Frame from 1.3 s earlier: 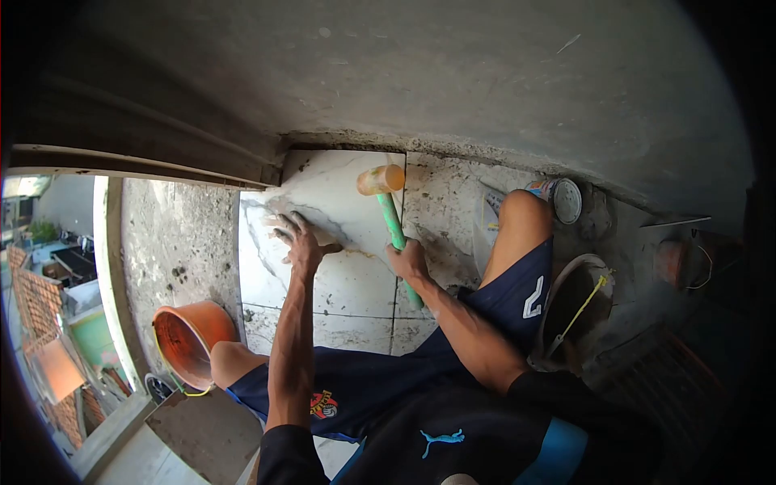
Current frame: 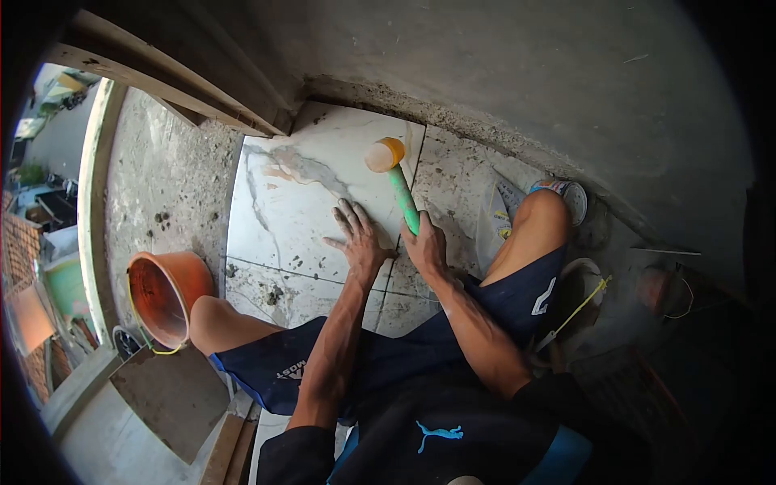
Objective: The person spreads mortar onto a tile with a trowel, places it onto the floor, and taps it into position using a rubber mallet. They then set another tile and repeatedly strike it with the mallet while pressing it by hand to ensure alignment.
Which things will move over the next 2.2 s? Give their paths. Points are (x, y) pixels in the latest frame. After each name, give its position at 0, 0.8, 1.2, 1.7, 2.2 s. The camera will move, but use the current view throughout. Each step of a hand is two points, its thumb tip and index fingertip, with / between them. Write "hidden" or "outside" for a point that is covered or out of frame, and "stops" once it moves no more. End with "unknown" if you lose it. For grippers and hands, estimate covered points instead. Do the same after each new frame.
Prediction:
rubber mallet with green handle: (398, 179) (352, 144) (411, 216) (412, 246) (409, 251)
left hand: (396, 256)/(353, 204) (367, 277)/(336, 249) (388, 284)/(337, 250) stops
right hand: (404, 225)/(415, 225) (388, 171)/(399, 163) (446, 216)/(447, 203) (445, 231)/(446, 220) (445, 236)/(445, 228)

